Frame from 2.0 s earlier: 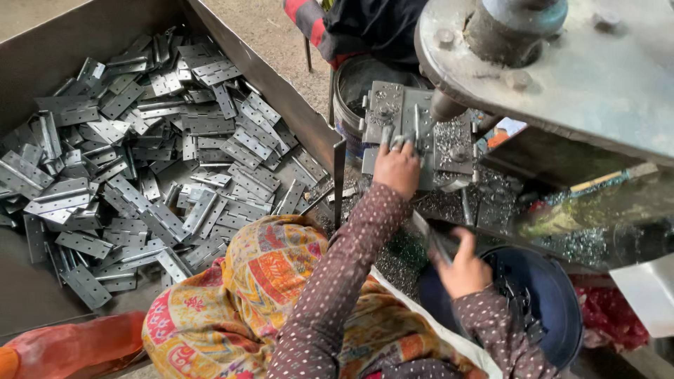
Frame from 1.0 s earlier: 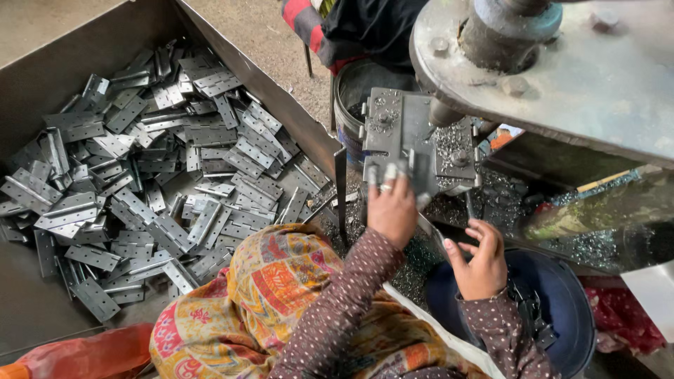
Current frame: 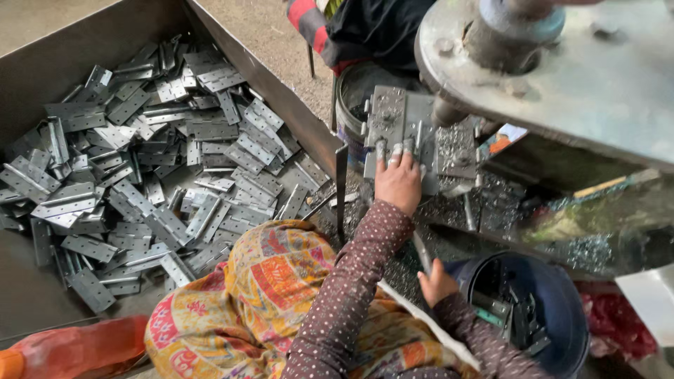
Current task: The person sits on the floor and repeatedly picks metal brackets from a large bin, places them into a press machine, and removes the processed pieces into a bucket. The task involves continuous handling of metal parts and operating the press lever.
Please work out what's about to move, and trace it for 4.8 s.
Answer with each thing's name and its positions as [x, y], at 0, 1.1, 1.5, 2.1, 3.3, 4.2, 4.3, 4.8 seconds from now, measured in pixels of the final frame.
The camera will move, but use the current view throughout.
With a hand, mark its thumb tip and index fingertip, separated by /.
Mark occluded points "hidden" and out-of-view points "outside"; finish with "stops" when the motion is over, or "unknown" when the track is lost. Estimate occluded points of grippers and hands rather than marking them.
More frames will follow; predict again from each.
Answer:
metal press lever: [420, 248] [437, 238] [432, 239] [434, 247] [426, 246] [428, 249] [421, 255] [444, 250]
steel hinge bracket: [418, 142] [419, 123] [419, 123] [419, 123] [419, 123] hidden hidden hidden
steel hinge bracket: hidden hidden [210, 217] [372, 169] [419, 150] [422, 128] [420, 126] [428, 197]
left hand: [415, 169]/[411, 163] [341, 164]/[341, 152] [227, 250]/[233, 225] [366, 198]/[376, 192] [416, 177]/[412, 170] [416, 161]/[414, 154] [415, 158]/[413, 150] [426, 219]/[425, 203]
right hand: [418, 271]/[434, 260] [435, 268]/[451, 262] [431, 266]/[446, 255] [432, 270]/[448, 259] [426, 276]/[445, 261] [427, 278]/[445, 265] [419, 277]/[436, 266] [456, 248]/[493, 230]

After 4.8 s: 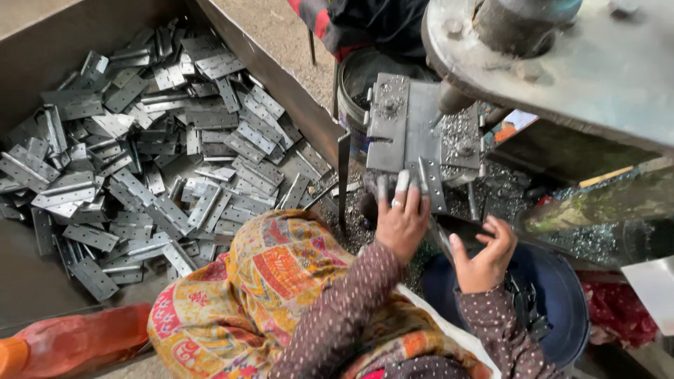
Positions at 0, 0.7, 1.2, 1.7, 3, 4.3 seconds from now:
metal press lever: [441, 238] [434, 235] [419, 244] [423, 243] [431, 237] [434, 233]
steel hinge bracket: [424, 185] [410, 159] [412, 146] [418, 134] [421, 106] [417, 108]
steel hinge bracket: [209, 208] [209, 208] [209, 208] [209, 208] [209, 208] [375, 148]
left hand: [423, 207]/[422, 191] [419, 185]/[401, 161] [411, 170]/[406, 150] [416, 158]/[413, 148] [424, 145]/[420, 142] [365, 156]/[374, 128]
right hand: [453, 236]/[490, 217] [449, 239]/[474, 223] [412, 264]/[431, 247] [418, 267]/[437, 251] [426, 261]/[440, 254] [428, 261]/[452, 254]

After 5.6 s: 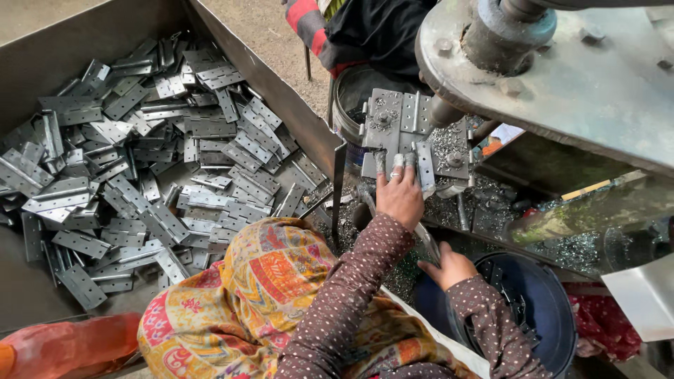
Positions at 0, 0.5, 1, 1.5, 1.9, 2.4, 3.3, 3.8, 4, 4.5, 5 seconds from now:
steel hinge bracket: [415, 166] [418, 155] [419, 143] [419, 128] [421, 122] [416, 178] [417, 167] [414, 154] [419, 143] [417, 130] [424, 115]
left hand: [416, 190]/[413, 178] [415, 171]/[411, 164] [417, 160]/[414, 157] [419, 157]/[414, 158] [417, 155]/[416, 156] [415, 213]/[414, 198] [417, 191]/[411, 166] [412, 175]/[409, 156] [421, 166]/[414, 154] [414, 158]/[412, 149] [421, 153]/[417, 150]
right hand: [421, 264]/[443, 253] [422, 263]/[440, 256] [423, 267]/[441, 257] [418, 271]/[435, 260] [421, 275]/[440, 267] [434, 248]/[457, 227] [442, 246]/[459, 231] [414, 269]/[435, 253] [418, 272]/[435, 261] stops

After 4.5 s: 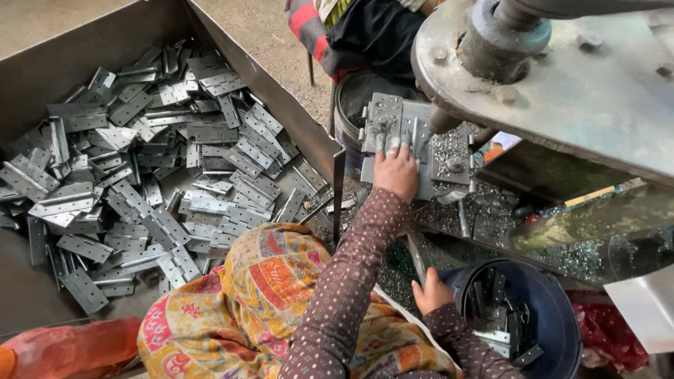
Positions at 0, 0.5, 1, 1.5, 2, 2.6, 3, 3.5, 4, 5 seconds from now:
metal press lever: [415, 256] [419, 253] [439, 236] [438, 241] [433, 248] [427, 247] [423, 258] [426, 254] [426, 248] [429, 243]
steel hinge bracket: [414, 139] [421, 125] [419, 126] [419, 126] [419, 126] [419, 126] [419, 126] [419, 126] hidden hidden
steel hinge bracket: [166, 228] [166, 228] [153, 219] [158, 217] [391, 167] [417, 164] [415, 165] [419, 150] [417, 137] [419, 170]
left hand: [411, 167]/[409, 158] [418, 162]/[414, 159] [183, 204]/[169, 201] [173, 224]/[152, 219] [397, 182]/[384, 156] [415, 184]/[410, 167] [415, 182]/[409, 169] [417, 172]/[413, 161] [415, 164]/[410, 156] [415, 201]/[414, 193]
right hand: [414, 279]/[431, 268] [415, 276]/[430, 268] [435, 267]/[452, 258] [436, 269]/[456, 254] [432, 276]/[453, 268] [426, 273]/[446, 264] [422, 279]/[441, 266] [423, 281]/[441, 271] [423, 274]/[443, 265] [439, 259]/[460, 242]

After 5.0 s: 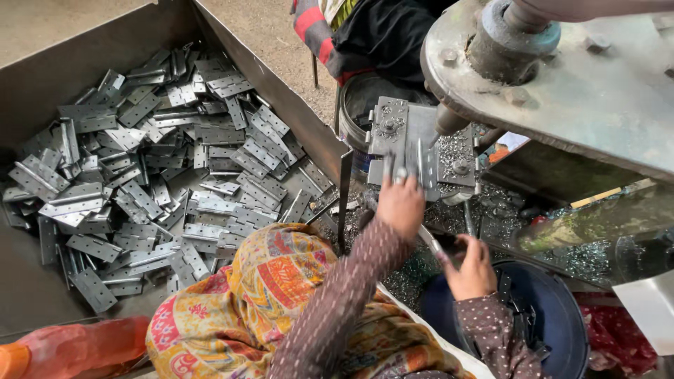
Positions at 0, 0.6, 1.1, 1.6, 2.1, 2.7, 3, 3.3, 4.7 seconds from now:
metal press lever: [431, 242] [431, 243] [430, 242] [427, 255] [422, 257] [424, 254] [425, 260] [438, 248] [431, 249]
steel hinge bracket: [420, 168] [409, 165] [420, 166] [419, 160] [422, 147] [420, 136] [424, 132] [423, 119] [423, 119]
steel hinge bracket: [189, 265] [189, 265] [189, 265] [189, 265] [189, 265] [189, 265] [189, 265] hidden [421, 171]
left hand: [417, 200]/[416, 191] [423, 179]/[424, 170] [421, 196]/[413, 178] [421, 192]/[414, 180] [423, 173]/[419, 163] [417, 171]/[416, 166] [425, 165]/[421, 165] [390, 163]/[393, 154] [426, 206]/[432, 186]
right hand: [441, 258]/[462, 241] [441, 254]/[464, 236] [442, 253]/[460, 235] [425, 272]/[443, 257] [419, 281]/[438, 268] [417, 279]/[436, 265] [424, 282]/[442, 273] [433, 274]/[449, 267] [426, 270]/[447, 258]

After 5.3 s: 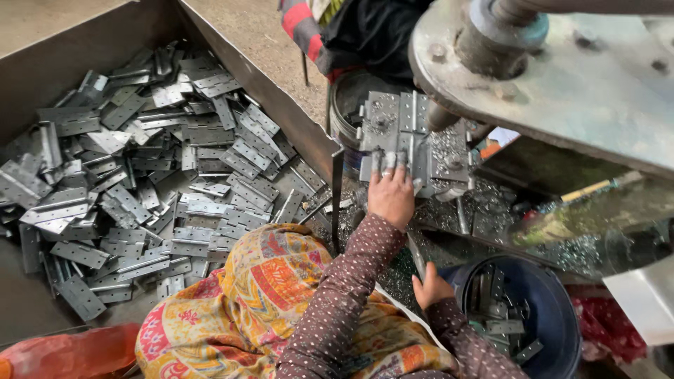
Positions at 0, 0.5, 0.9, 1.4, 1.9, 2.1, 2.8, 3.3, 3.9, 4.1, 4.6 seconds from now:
steel hinge bracket: [412, 158] [414, 147] [414, 137] [414, 134] [410, 131] [410, 174] [392, 171] [405, 164] [407, 163] [407, 161] [409, 144]
left hand: [407, 187]/[406, 175] [411, 174]/[406, 165] [408, 166]/[407, 163] [406, 167]/[405, 160] [408, 163]/[403, 161] [404, 206]/[404, 199] [408, 182]/[406, 161] [410, 183]/[402, 165] [405, 182]/[401, 170] [405, 186]/[401, 173] [405, 176]/[402, 169]
right hand: [413, 275]/[430, 259] [413, 275]/[432, 263] [415, 274]/[432, 265] [414, 277]/[432, 262] [409, 281]/[428, 271] [434, 254]/[456, 237] [440, 249]/[460, 233] [429, 259]/[443, 242] [413, 276]/[428, 265] stops

